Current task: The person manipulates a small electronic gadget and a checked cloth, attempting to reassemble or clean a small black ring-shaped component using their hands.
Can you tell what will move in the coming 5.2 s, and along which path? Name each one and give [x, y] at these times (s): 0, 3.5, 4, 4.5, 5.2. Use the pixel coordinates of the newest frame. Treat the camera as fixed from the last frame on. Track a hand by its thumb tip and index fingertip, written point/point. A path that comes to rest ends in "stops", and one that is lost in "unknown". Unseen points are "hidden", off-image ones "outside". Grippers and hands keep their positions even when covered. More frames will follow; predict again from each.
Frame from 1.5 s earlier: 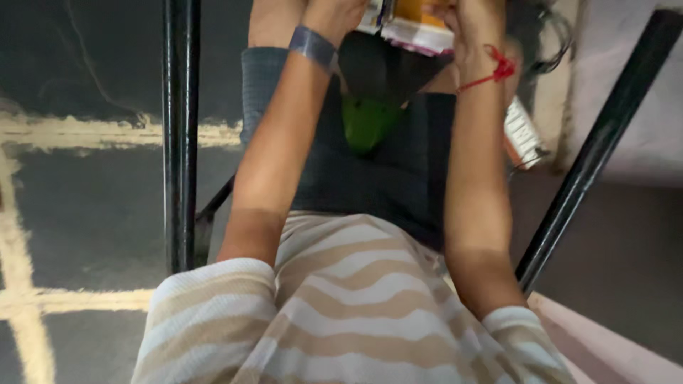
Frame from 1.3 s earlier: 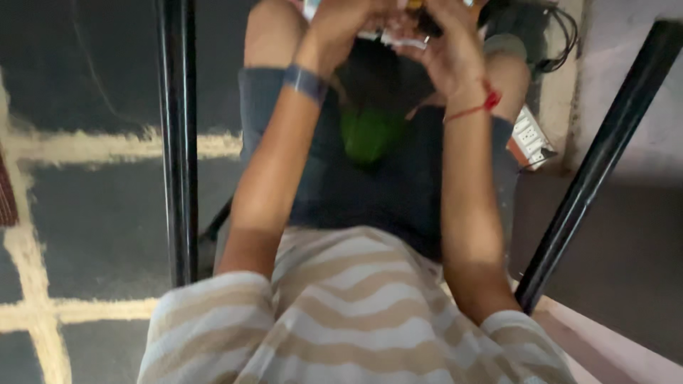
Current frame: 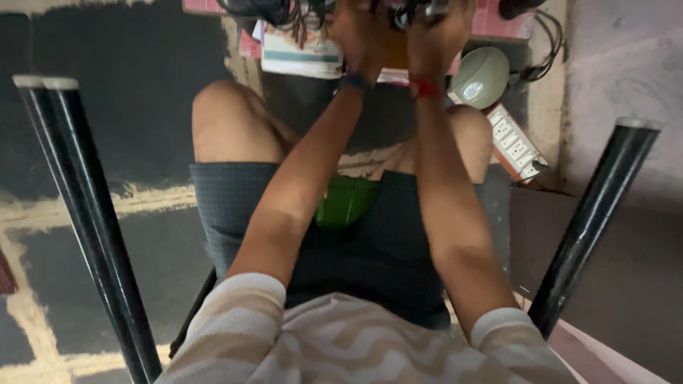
thin black cable: hidden hidden hidden [534, 4] [350, 214]

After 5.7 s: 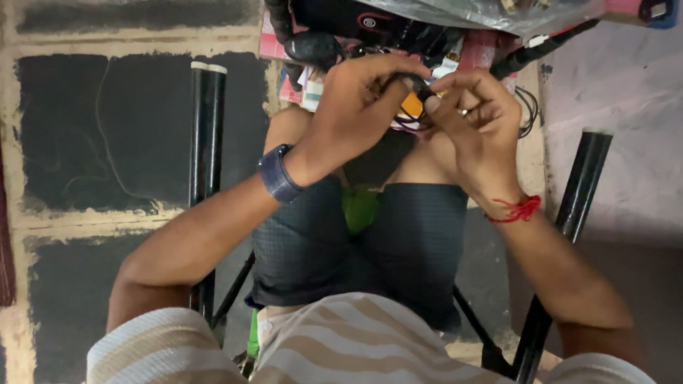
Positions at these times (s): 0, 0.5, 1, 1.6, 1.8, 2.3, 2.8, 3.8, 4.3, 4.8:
thin black cable: [409, 96] [406, 85] [414, 84] [410, 90] [422, 86] [429, 90] [427, 93] [436, 87] [432, 92] [418, 79]
left hand: [404, 82]/[424, 69] [408, 64]/[405, 67] [400, 52]/[412, 71] [396, 55]/[419, 73] [392, 54]/[403, 77] [370, 44]/[385, 65] [392, 62]/[402, 61] [431, 106]/[425, 70] [420, 81]/[417, 92] [429, 74]/[418, 96]
right hand: [431, 105]/[436, 87] [411, 122]/[413, 114] [435, 105]/[435, 106] [436, 110]/[436, 104] [450, 99]/[447, 96] [455, 95]/[450, 89] [431, 117]/[438, 94] [425, 112]/[436, 84] [445, 109]/[439, 89] [420, 131]/[420, 114]

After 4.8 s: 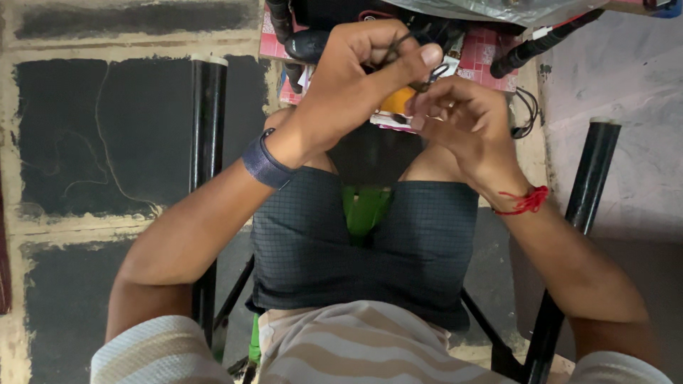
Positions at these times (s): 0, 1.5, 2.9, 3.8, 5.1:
thin black cable: [418, 66] [406, 59] [397, 24] [379, 27] [419, 106]
beige checked cloth: hidden hidden [520, 75] [489, 75] [504, 84]
left hand: [430, 58]/[418, 82] [395, 67]/[417, 55] [408, 30]/[423, 20] [401, 44]/[407, 37] [453, 106]/[451, 93]

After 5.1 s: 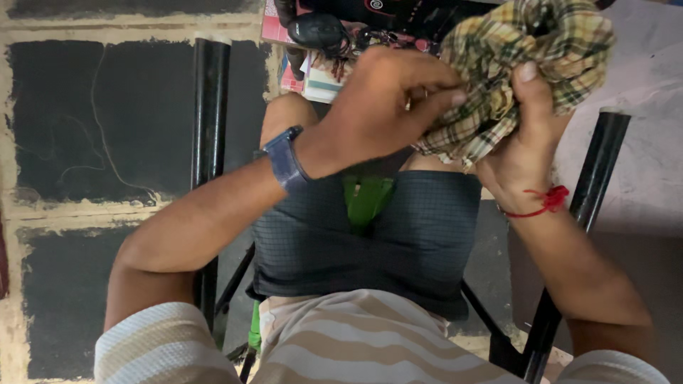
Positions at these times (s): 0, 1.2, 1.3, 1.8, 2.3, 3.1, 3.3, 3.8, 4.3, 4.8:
thin black cable: [427, 94] [416, 45] [418, 37] hidden hidden [439, 31] [434, 58] [423, 105] [446, 96] [410, 62]
beige checked cloth: [518, 73] [441, 78] [466, 67] [498, 77] [465, 69] [510, 64] [505, 66] [474, 66] [507, 66] [445, 98]
left hand: [463, 95]/[461, 81] outside/[383, 17] outside/[371, 22] [412, 11]/[439, 23] [458, 84]/[465, 67] [423, 33]/[443, 30] [446, 51]/[459, 33] [441, 111]/[448, 98] [442, 91]/[449, 90] [427, 22]/[430, 22]
right hand: [530, 72]/[526, 44] [431, 109]/[442, 72] [447, 93]/[468, 56] [565, 72]/[520, 42] [467, 108]/[459, 71] [486, 84]/[520, 43] [481, 97]/[507, 53] [468, 106]/[481, 74] [500, 84]/[508, 61] [445, 114]/[444, 92]

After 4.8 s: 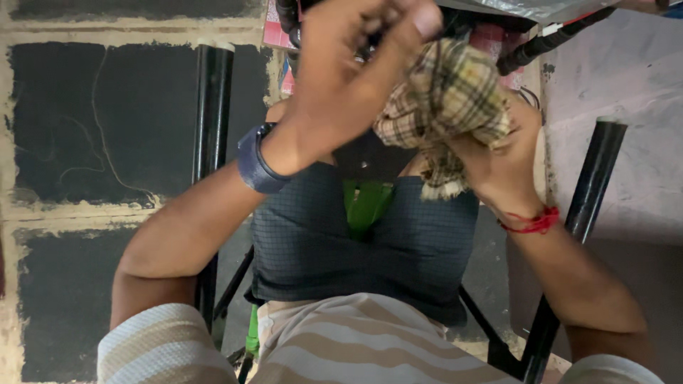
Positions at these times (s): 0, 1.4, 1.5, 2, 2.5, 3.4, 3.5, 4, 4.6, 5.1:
thin black cable: [411, 69] [394, 93] [412, 60] [399, 70] [378, 90] [471, 68] [465, 71] [404, 54] [427, 45] [424, 28]
beige checked cloth: [446, 105] [436, 109] [457, 92] [492, 71] [460, 84] [452, 111] [449, 111] [454, 86] [465, 81] [437, 102]
left hand: [428, 31]/[432, 31] [429, 39]/[436, 29] [430, 61]/[435, 43] [428, 87]/[418, 86] outside/[414, 23] [462, 91]/[457, 87] [458, 87]/[455, 83] outside/[386, 2] [420, 71]/[422, 53] [412, 18]/outside
right hand: [445, 121]/[445, 99] [425, 135]/[425, 100] [442, 115]/[448, 82] [478, 89]/[503, 58] [460, 106]/[462, 76] [432, 122]/[442, 96] [432, 122]/[441, 96] [456, 107]/[459, 71] [460, 108]/[464, 76] [440, 118]/[438, 79]

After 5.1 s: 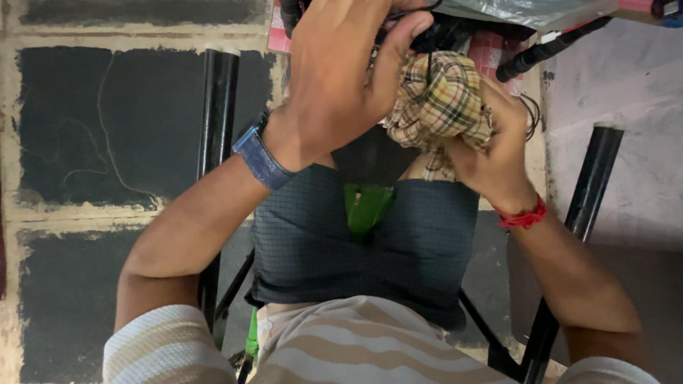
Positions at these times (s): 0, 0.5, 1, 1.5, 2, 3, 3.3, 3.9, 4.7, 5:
thin black cable: [425, 32] [393, 43] [401, 55] [402, 76] [358, 42] [387, 58] [380, 67] [423, 76] [408, 70] [400, 69]
beige checked cloth: [438, 105] [465, 89] [487, 80] [466, 91] [425, 107] [430, 108] [433, 108] [463, 88] [447, 91] [439, 114]
left hand: [413, 22]/[413, 2] [434, 50]/[428, 53] [438, 85]/[460, 42] [442, 76]/[426, 79] [393, 29]/[387, 47] [419, 23]/[415, 40] [426, 34]/[424, 59] [443, 92]/[431, 86] [413, 99]/[415, 100] [430, 85]/[433, 76]
right hand: [441, 120]/[439, 82] [461, 101]/[470, 76] [480, 82]/[483, 59] [455, 101]/[456, 75] [428, 107]/[427, 86] [424, 114]/[419, 91] [436, 111]/[431, 85] [466, 89]/[464, 72] [442, 102]/[448, 65] [443, 109]/[444, 84]

